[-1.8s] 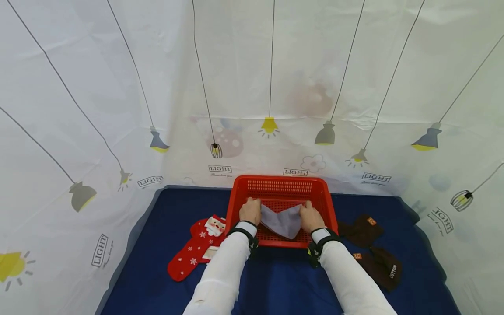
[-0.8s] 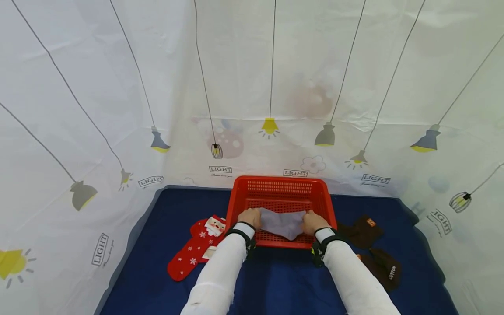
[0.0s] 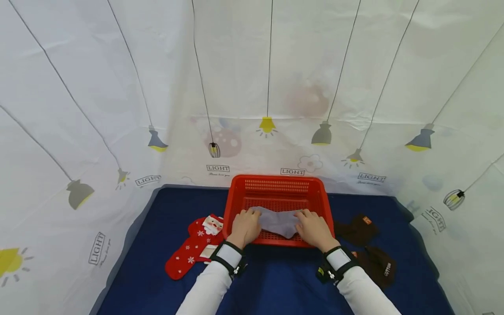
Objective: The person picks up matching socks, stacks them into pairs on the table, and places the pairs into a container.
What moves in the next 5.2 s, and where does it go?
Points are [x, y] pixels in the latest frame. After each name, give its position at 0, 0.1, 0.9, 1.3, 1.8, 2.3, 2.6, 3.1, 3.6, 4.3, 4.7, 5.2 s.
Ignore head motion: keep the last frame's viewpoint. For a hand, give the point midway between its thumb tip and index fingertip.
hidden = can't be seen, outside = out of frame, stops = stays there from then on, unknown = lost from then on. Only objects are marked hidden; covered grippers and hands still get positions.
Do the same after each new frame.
red Santa sock: [194, 244] [194, 244] [194, 244] [194, 244] [194, 244] [194, 244] [194, 244] [200, 240] [201, 240] [201, 239] stops
left hand: [260, 215] [260, 219] [255, 269] [250, 278] [232, 271] [207, 246] [203, 242] [203, 238] stops
right hand: [294, 217] [293, 221] [290, 272] [291, 281] [296, 282] [294, 287] [292, 289] unknown

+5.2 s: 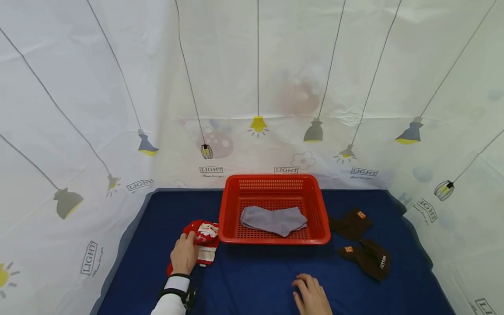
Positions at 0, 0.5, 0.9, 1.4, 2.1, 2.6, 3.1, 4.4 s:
red Santa sock: [198, 240] [200, 247] [210, 253] [230, 256] [268, 261] [282, 266] [280, 271] [273, 275]
left hand: [199, 238] [201, 246] [210, 252] [228, 255] [261, 259] [275, 260] [274, 263] [254, 278]
right hand: [291, 285] [291, 274] [289, 271] [289, 267] [293, 265] [299, 264] [296, 265] [291, 268]

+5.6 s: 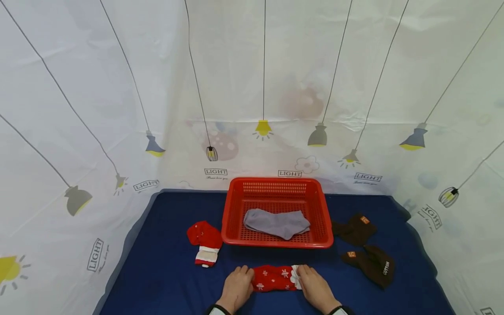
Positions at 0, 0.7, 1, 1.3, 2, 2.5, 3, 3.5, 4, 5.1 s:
red sock with white cuff: [208, 241] [208, 241] [208, 241] [208, 241] [208, 241] [208, 241] [207, 235] [208, 236] [211, 239] [212, 250]
left hand: [252, 276] [252, 274] [252, 275] [252, 274] [226, 248] [218, 236] [217, 236] [217, 237] [215, 239] [214, 249]

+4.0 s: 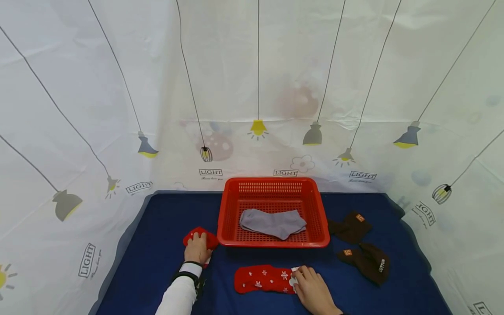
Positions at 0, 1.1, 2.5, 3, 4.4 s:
red sock with white cuff: [206, 241] [208, 253] [247, 266] [272, 267] [279, 269]
left hand: [211, 241] [210, 250] [244, 265] [266, 267] [271, 272]

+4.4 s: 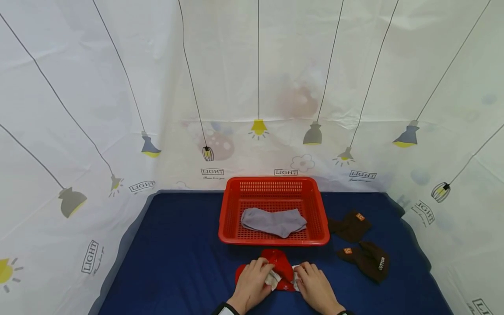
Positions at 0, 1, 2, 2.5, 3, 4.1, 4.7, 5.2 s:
left hand: [272, 270] [269, 277] [266, 273] [265, 278] [263, 276] [267, 278] [265, 272] [262, 269]
right hand: [294, 271] [282, 270] [279, 267] [275, 266] [274, 271] [280, 268] [281, 270] [285, 267]

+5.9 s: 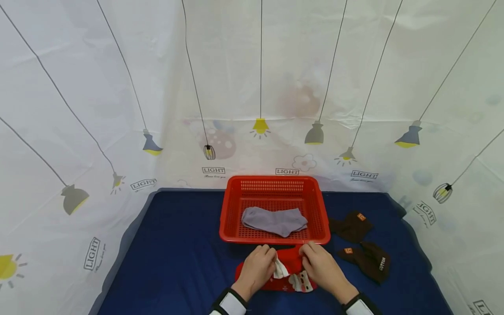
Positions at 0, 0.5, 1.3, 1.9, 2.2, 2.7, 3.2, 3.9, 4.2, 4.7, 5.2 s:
red sock with white cuff: [290, 261] [280, 267] [273, 274] [269, 273] [280, 265] [280, 265] [280, 265] [282, 264] [276, 262] [222, 255] [241, 265]
left hand: [272, 256] [263, 264] [254, 271] [248, 271] [244, 273] stops
right hand: [300, 253] [290, 261] [281, 271] [270, 269] [256, 275] [254, 279] [257, 279] [251, 271] [244, 262] [232, 253] [244, 257]

